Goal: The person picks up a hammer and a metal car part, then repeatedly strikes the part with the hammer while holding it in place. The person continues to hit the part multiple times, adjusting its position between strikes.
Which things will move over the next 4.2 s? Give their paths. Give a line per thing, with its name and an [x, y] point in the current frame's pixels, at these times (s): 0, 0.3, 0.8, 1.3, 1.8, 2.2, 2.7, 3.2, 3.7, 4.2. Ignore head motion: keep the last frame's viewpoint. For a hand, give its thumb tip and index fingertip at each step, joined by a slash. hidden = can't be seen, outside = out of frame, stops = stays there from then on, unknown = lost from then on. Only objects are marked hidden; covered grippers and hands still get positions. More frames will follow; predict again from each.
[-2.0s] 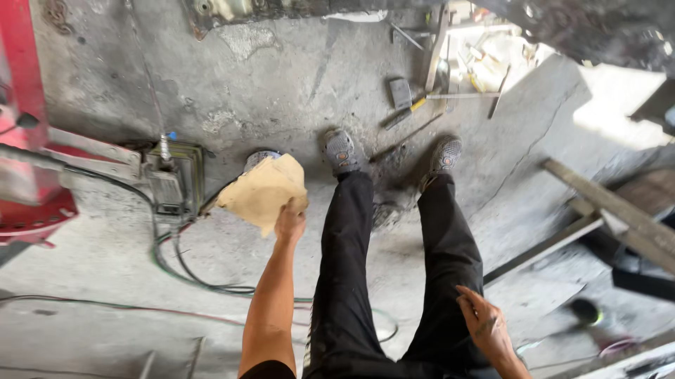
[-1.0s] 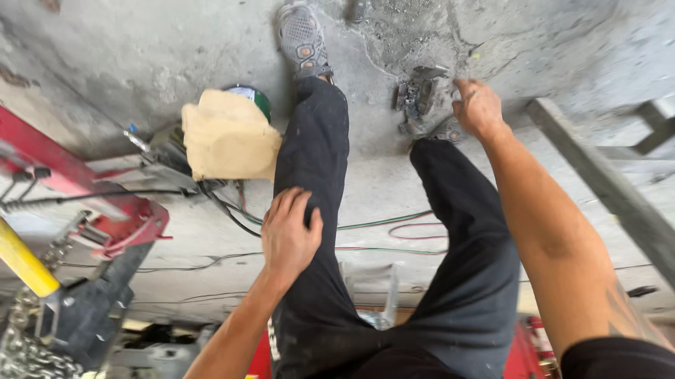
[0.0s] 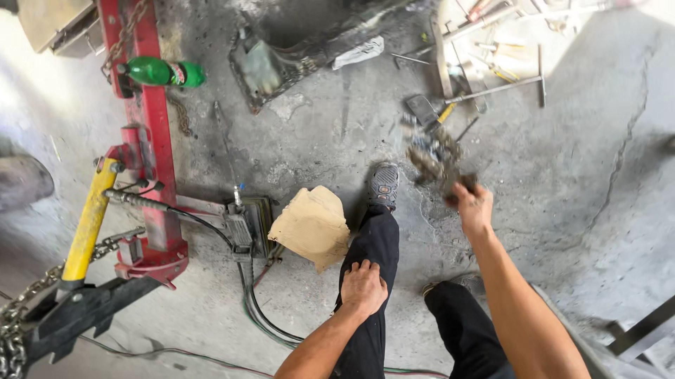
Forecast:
small crumpled metal scrap: [436, 156] [400, 31] hidden hidden hidden hidden hidden hidden hidden hidden
left hand: [380, 279]/[374, 271] [383, 270]/[378, 266] [380, 264]/[375, 262] [392, 263]/[385, 259] [427, 330]/[425, 319] [459, 329]/[456, 310] [367, 184]/[366, 175] outside/[667, 213] outside outside
right hand: [456, 180]/[454, 177] [433, 46]/[426, 50] unknown

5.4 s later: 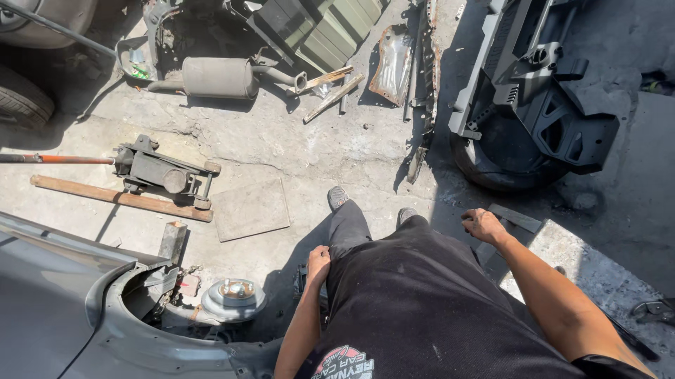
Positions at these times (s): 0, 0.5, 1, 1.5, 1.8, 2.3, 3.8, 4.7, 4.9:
long rusty metal car panel: [429, 68] [429, 68] [429, 68] [429, 68] [440, 100] [463, 17] [452, 5] [550, 86] [637, 95]
left hand: [328, 243]/[329, 240] [295, 181]/[297, 179] [325, 184]/[324, 174] [322, 176]/[324, 158] [323, 167]/[326, 150] [326, 165]/[328, 154] [425, 78]/[421, 79] [525, 121]/[549, 95] [616, 146]/[667, 103]
right hand: [461, 222]/[459, 214] [429, 219]/[429, 214] [426, 197]/[428, 195] [408, 190]/[419, 191] [406, 183]/[410, 188] [408, 159]/[412, 163] [346, 226]/[358, 224] [374, 260]/[394, 268] [386, 250]/[407, 259]

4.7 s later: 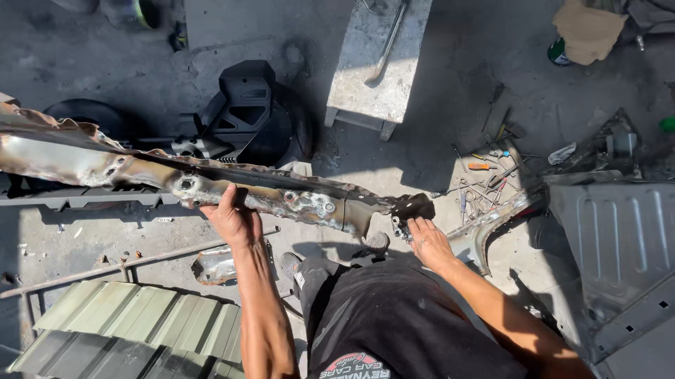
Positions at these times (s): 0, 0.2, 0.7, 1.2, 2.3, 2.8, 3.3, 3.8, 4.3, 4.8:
long rusty metal car panel: [195, 181] [182, 119] outside [386, 44] [392, 2] [390, 8] outside [388, 1] [383, 1] [375, 13]
left hand: [233, 185]/[203, 174] [228, 129]/[179, 110] [291, 35]/[283, 18] [374, 60]/[374, 40] [374, 26]/[370, 12] [385, 25]/[368, 16] [398, 7]/[375, 4] outside [439, 34]/[433, 44] [443, 22]/[437, 30]
right hand: [412, 242]/[411, 220] [396, 234]/[397, 209] [477, 209]/[482, 199] [535, 153]/[531, 145] outside outside outside outside outside outside

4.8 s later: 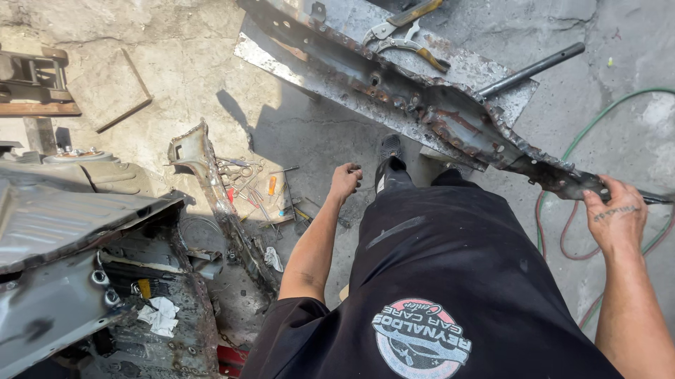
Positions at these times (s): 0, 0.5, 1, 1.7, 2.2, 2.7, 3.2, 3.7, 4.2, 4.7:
long rusty metal car panel: [406, 95] [394, 90] [378, 90] [383, 93] [374, 75] [375, 70] [376, 66] [374, 63] [371, 63] [384, 65]
left hand: [363, 166]/[364, 162] [377, 176]/[377, 172] [412, 206]/[409, 200] [419, 218]/[415, 212] [420, 214]/[417, 208] [420, 204]/[414, 199] stops
right hand: [588, 194]/[602, 183] [584, 186]/[592, 169] [562, 180]/[563, 162] [565, 173]/[562, 157] [567, 168]/[561, 150] [569, 164]/[568, 146] [570, 161]/[568, 148] [569, 164]/[566, 148] stops

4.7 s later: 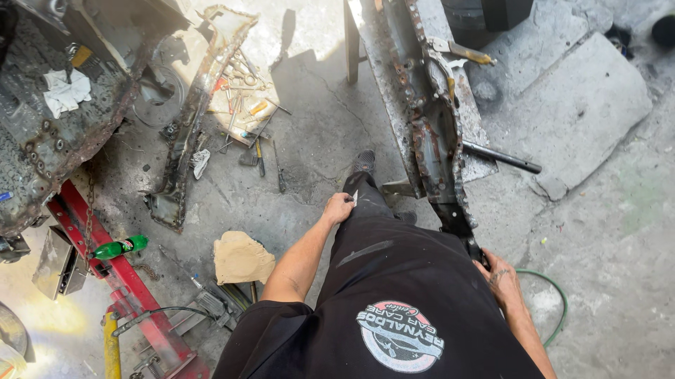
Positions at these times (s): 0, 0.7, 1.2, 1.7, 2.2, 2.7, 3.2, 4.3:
long rusty metal car panel: [422, 89] [420, 113] [423, 103] [424, 105] [447, 113] [442, 101] [411, 105] [357, 107]
left hand: [357, 200]/[356, 195] [346, 215]/[344, 210] [354, 207]/[354, 201] [349, 198]/[350, 193] [379, 210]/[380, 207] [431, 247]/[431, 233] [393, 254]/[391, 243] [317, 224]/[316, 218]
right hand: [474, 261]/[485, 247] [472, 262]/[479, 252] [473, 261]/[484, 251] [480, 263]/[487, 257] [472, 269]/[473, 265] [461, 251]/[461, 245] [408, 248]/[411, 241] [375, 259]/[379, 244]

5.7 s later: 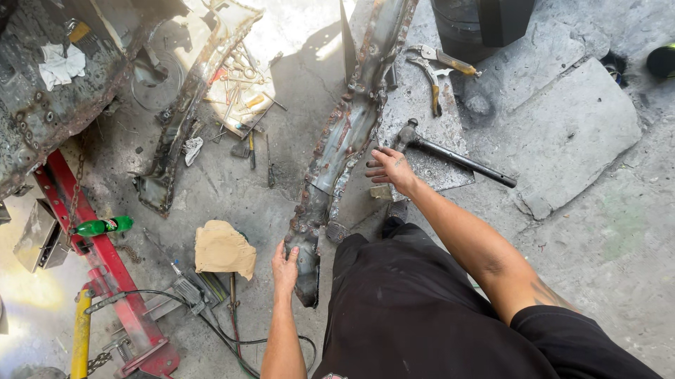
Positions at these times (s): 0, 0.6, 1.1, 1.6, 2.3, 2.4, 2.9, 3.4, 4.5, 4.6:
long rusty metal car panel: [361, 105] [360, 105] [364, 114] [363, 116] [353, 138] [351, 138] [350, 127] [347, 117] [383, 128] [383, 126]
left hand: [299, 242]/[290, 230] [302, 239]/[293, 227] [306, 242]/[298, 230] [305, 245]/[299, 234] [301, 241]/[290, 236] [302, 242]/[291, 236] [310, 243]/[299, 237] [325, 242]/[323, 240] [385, 249]/[393, 247] [384, 249]/[396, 248]
right hand: [371, 147]/[374, 145] [373, 149]/[377, 146] [368, 138]/[373, 136] [365, 140]/[380, 134] [351, 140]/[357, 134] [346, 136]/[352, 131] [341, 127]/[348, 123] [348, 136]/[353, 129] [431, 231]/[426, 214] [447, 221]/[442, 206]

